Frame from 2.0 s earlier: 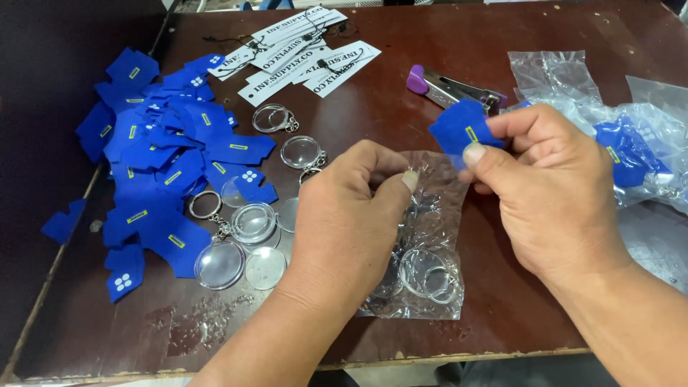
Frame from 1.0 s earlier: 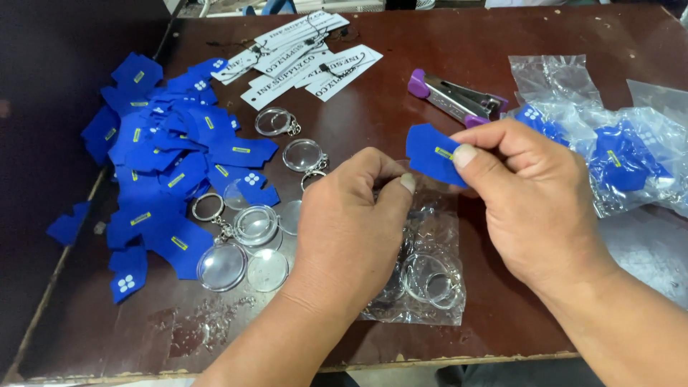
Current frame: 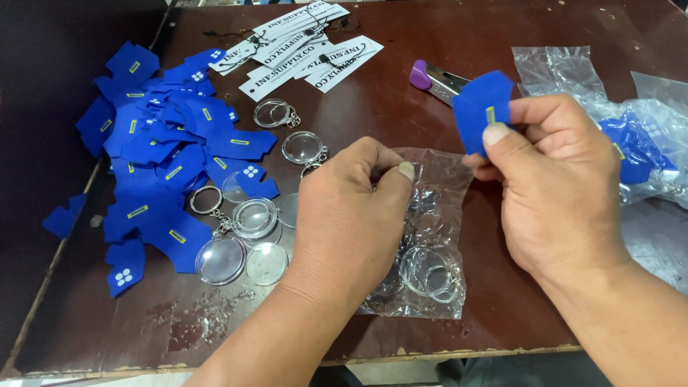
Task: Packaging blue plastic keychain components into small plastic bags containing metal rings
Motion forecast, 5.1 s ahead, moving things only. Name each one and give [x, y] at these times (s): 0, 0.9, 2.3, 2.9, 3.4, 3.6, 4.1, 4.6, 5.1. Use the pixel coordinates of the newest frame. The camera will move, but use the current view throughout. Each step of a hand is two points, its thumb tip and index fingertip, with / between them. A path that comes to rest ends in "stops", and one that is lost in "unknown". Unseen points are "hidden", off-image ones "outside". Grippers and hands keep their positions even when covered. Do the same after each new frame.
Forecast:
blue cutout piece with yellow label: [483, 112] [465, 111] [451, 100] [449, 102] [454, 99] [456, 98] [416, 165] [428, 159] [431, 142]
left hand: [401, 168]/[405, 191] [398, 168]/[405, 186] [396, 152]/[403, 183] [392, 161]/[398, 189] stops
right hand: [490, 125]/[500, 115] [506, 128]/[481, 110] [449, 164]/[459, 99] [447, 166]/[455, 104] [451, 169]/[456, 98] [449, 169]/[459, 95] [435, 180]/[426, 167] [442, 169]/[449, 156] [444, 170]/[445, 140]

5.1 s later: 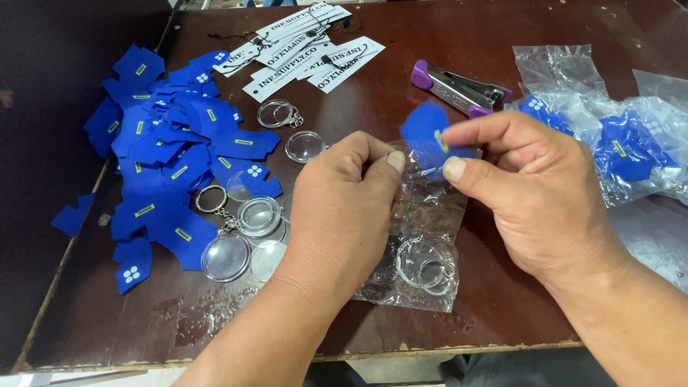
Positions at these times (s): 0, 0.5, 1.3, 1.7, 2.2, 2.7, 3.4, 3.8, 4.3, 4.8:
blue cutout piece with yellow label: [431, 140] [439, 126] [450, 107] [457, 101] [458, 99] [446, 121] [450, 110] [430, 155] [450, 106] [434, 154]
right hand: [444, 167]/[445, 138] [452, 165]/[452, 124] [462, 157]/[466, 110] [469, 154]/[473, 102] [467, 151]/[472, 100] [463, 155]/[461, 120] [470, 155]/[463, 110] [455, 158]/[442, 151] [463, 158]/[458, 106] [457, 157]/[448, 151]

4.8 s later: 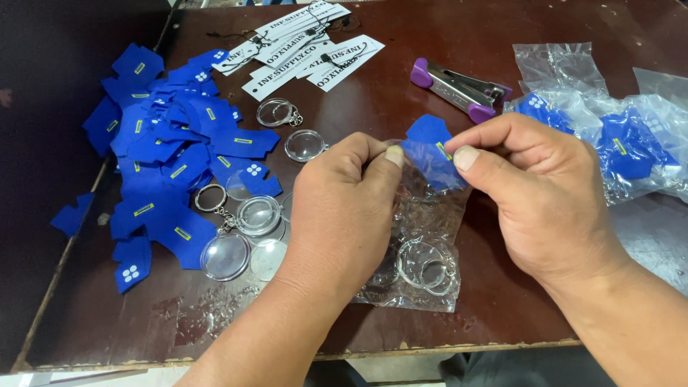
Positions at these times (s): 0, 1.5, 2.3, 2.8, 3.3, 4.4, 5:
blue cutout piece with yellow label: [434, 152] [436, 132] [436, 135] [440, 131] [436, 152] [435, 149] [438, 133]
right hand: [457, 155]/[448, 149] [462, 157]/[450, 130] [463, 158]/[453, 131] [478, 157]/[459, 127] [473, 159]/[456, 148] [468, 150]/[454, 146] [484, 162]/[454, 130]

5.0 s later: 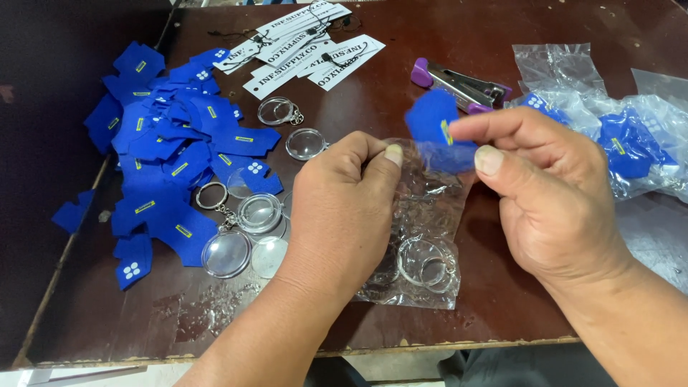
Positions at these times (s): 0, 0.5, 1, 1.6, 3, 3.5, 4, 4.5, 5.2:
blue cutout piece with yellow label: [439, 131] [439, 129] [433, 149] [428, 143] [444, 136] [469, 121] [482, 116] [494, 107] [471, 122]
clear plastic bag with keychain rings: [415, 225] [414, 224] [415, 225] [415, 225] [421, 223] [421, 226] [421, 225] [426, 234] [426, 237]
left hand: [392, 151]/[396, 182] [393, 151]/[400, 182] [394, 152]/[401, 182] [394, 153]/[399, 182] [406, 162]/[414, 175] [404, 161]/[405, 186] [403, 161]/[406, 187] [410, 168]/[410, 193] [410, 170]/[411, 193]
right hand: [484, 160]/[454, 128] [473, 158]/[455, 128] [466, 158]/[454, 147] [453, 159]/[437, 143] [457, 153]/[463, 135] [477, 135]/[490, 92] [485, 124]/[494, 121] [496, 122]/[507, 129] [475, 132]/[475, 141]

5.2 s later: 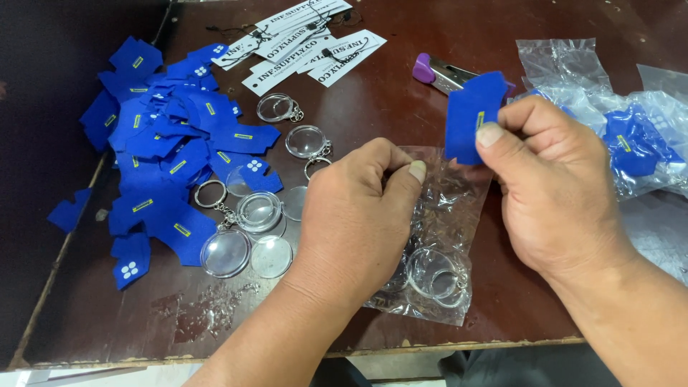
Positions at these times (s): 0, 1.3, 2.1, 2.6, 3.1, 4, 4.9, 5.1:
blue cutout piece with yellow label: [474, 118] [470, 120] [457, 128] [472, 118] [463, 124] [451, 141] [449, 138] [443, 146]
right hand: [479, 129]/[479, 138] [473, 132]/[471, 141] [466, 139]/[465, 151] [475, 131]/[473, 138] [468, 136]/[463, 144] [464, 150]/[456, 163] [462, 147]/[457, 157] [452, 155]/[452, 159]

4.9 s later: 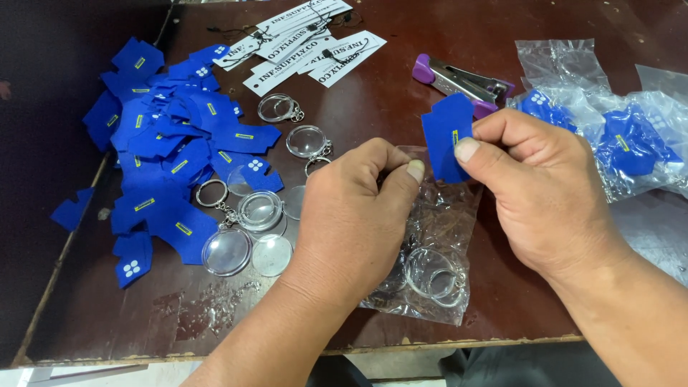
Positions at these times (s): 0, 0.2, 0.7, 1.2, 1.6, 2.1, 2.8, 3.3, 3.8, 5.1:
blue cutout piece with yellow label: [448, 138] [442, 145] [473, 119] [454, 137] [450, 139] [443, 148] [441, 150] [479, 117] [458, 132] [462, 128]
right hand: [460, 146]/[456, 156] [451, 154]/[451, 158] [476, 134]/[488, 126] [464, 143]/[467, 146] [461, 147]/[462, 147] [451, 152]/[452, 153] [445, 165]/[453, 166] [473, 133]/[485, 139] [460, 148]/[469, 161] [463, 142]/[475, 161]

